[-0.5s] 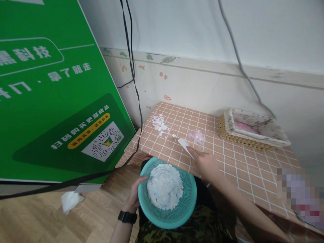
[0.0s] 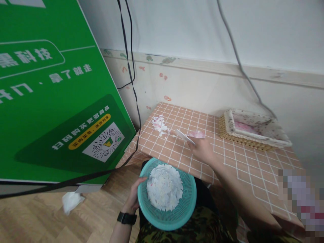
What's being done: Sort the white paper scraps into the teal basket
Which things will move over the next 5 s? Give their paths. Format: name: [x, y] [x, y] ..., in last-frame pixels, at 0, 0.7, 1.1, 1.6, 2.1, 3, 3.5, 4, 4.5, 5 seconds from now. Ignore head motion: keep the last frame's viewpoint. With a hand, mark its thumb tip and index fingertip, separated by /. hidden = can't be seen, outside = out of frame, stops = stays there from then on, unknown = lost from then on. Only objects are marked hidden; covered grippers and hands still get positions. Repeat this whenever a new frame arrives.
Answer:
teal plastic basket: [167, 194] [163, 190] [163, 190] [163, 190] [165, 191] [185, 196] stops
white scraper card: [186, 138] [175, 139] [175, 156] [178, 134] [179, 135] [163, 151] [174, 135] [171, 135] [165, 133] [167, 129]
left hand: [148, 178]/[151, 179] [143, 174]/[147, 175] [142, 173]/[146, 174] [143, 173]/[147, 174] [145, 176]/[148, 176] [163, 181]/[169, 182] stops
right hand: [191, 143]/[187, 142] [181, 142]/[174, 140] [182, 156]/[174, 157] [184, 136]/[183, 139] [185, 138]/[182, 139] [169, 154]/[168, 159] [181, 138]/[177, 137] [178, 137]/[175, 139] [172, 133]/[168, 134] [176, 128]/[177, 131]

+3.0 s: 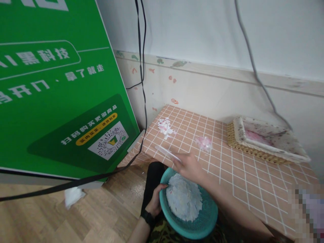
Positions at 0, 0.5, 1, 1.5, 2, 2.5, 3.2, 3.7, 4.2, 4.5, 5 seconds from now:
white scraper card: [169, 155] [181, 139] [178, 139] [171, 136] [174, 133] [175, 134] [170, 136] [169, 137] [173, 139] [174, 141] [173, 138]
right hand: [175, 159]/[173, 164] [187, 143]/[183, 142] [185, 142]/[182, 144] [179, 137]/[174, 138] [183, 132]/[183, 135] [183, 134]/[184, 137] [178, 136]/[176, 138] [175, 139]/[177, 142] [177, 139]/[179, 142] [179, 141]/[182, 143] [177, 137]/[178, 140]

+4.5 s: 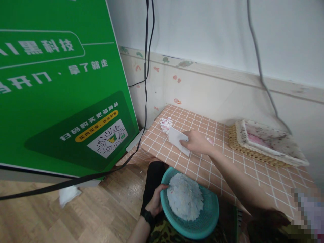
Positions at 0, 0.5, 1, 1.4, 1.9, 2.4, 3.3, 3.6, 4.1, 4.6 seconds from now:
teal plastic basket: [189, 204] [189, 204] [189, 204] [189, 204] [186, 205] [179, 202] [175, 200] [174, 200] stops
white scraper card: [179, 141] [177, 138] [184, 134] [188, 136] [196, 143] [194, 139] [194, 144] [191, 147] [188, 169] [192, 136]
small clump of white paper scraps: hidden hidden [177, 139] [181, 141] [181, 141] [181, 141] [182, 143] [181, 145] [174, 167] hidden
left hand: [168, 186]/[174, 186] [167, 186]/[174, 186] [168, 186]/[174, 186] [167, 186]/[173, 186] [165, 185]/[169, 187] [159, 183]/[163, 184] [155, 179]/[157, 180] stops
right hand: [183, 141]/[186, 143] [181, 137]/[183, 140] [187, 134]/[189, 136] [193, 137]/[194, 140] [202, 146]/[199, 148] [200, 143]/[197, 145] [201, 147]/[198, 149] [199, 152]/[193, 150] [198, 172]/[187, 166] [199, 140]/[196, 142]

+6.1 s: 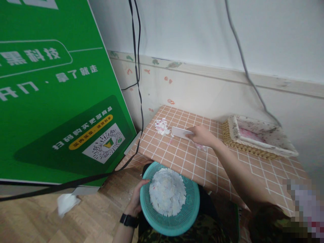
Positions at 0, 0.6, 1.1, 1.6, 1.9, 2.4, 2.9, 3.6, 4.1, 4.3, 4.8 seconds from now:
white scraper card: [182, 133] [181, 136] [180, 137] [182, 138] [179, 140] [177, 136] [178, 136] [183, 137] [186, 140] [186, 145] [187, 148]
right hand: [187, 135]/[189, 137] [186, 138]/[187, 141] [186, 140]/[187, 143] [188, 139]/[190, 143] [186, 142]/[187, 145] [183, 138]/[184, 140] [184, 137]/[186, 139] [190, 138]/[191, 140] [194, 143]/[192, 145] [193, 147]/[193, 150] [195, 149]/[194, 153]

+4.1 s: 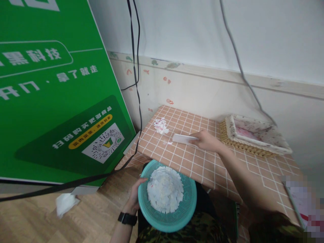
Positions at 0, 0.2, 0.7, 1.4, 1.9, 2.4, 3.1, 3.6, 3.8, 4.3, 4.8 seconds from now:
teal plastic basket: [168, 196] [168, 197] [167, 197] [167, 197] [171, 197] [180, 200] [170, 195] [164, 193] stops
white scraper card: [185, 139] [184, 143] [186, 147] [183, 155] [186, 156] [178, 148] [177, 147] [175, 151] [174, 154] [178, 148] [175, 141]
left hand: [148, 179]/[152, 180] [148, 179]/[152, 180] [148, 180]/[151, 181] [148, 179]/[150, 181] [150, 180]/[154, 182] [159, 181]/[165, 183] [151, 179]/[154, 181] [144, 178]/[146, 180] [143, 178]/[145, 180] stops
right hand: [192, 141]/[190, 143] [192, 145]/[191, 148] [193, 147]/[192, 151] [191, 159]/[183, 158] [191, 164]/[187, 162] [183, 155]/[180, 155] [184, 152]/[185, 156] [182, 153]/[180, 157] [181, 158]/[173, 157] [186, 152]/[182, 154] [183, 145]/[180, 147]

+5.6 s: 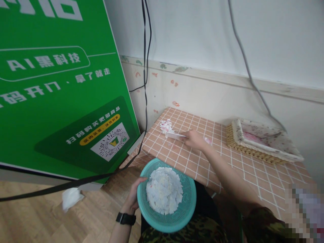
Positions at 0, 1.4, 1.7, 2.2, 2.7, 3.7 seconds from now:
teal plastic basket: [167, 196] [175, 200] [175, 201] [176, 201] [177, 200] [177, 196]
white scraper card: [176, 136] [168, 146] [161, 149] [207, 142] [210, 144] [190, 126]
left hand: [147, 178]/[152, 179] [156, 185]/[160, 185] [157, 186]/[161, 186] [159, 185]/[161, 185] [159, 184]/[162, 185] [158, 180]/[161, 182]
right hand: [183, 138]/[179, 138] [177, 153]/[170, 145] [170, 160]/[163, 152] [213, 147]/[209, 145] [217, 146]/[215, 147] [195, 127]/[196, 128]

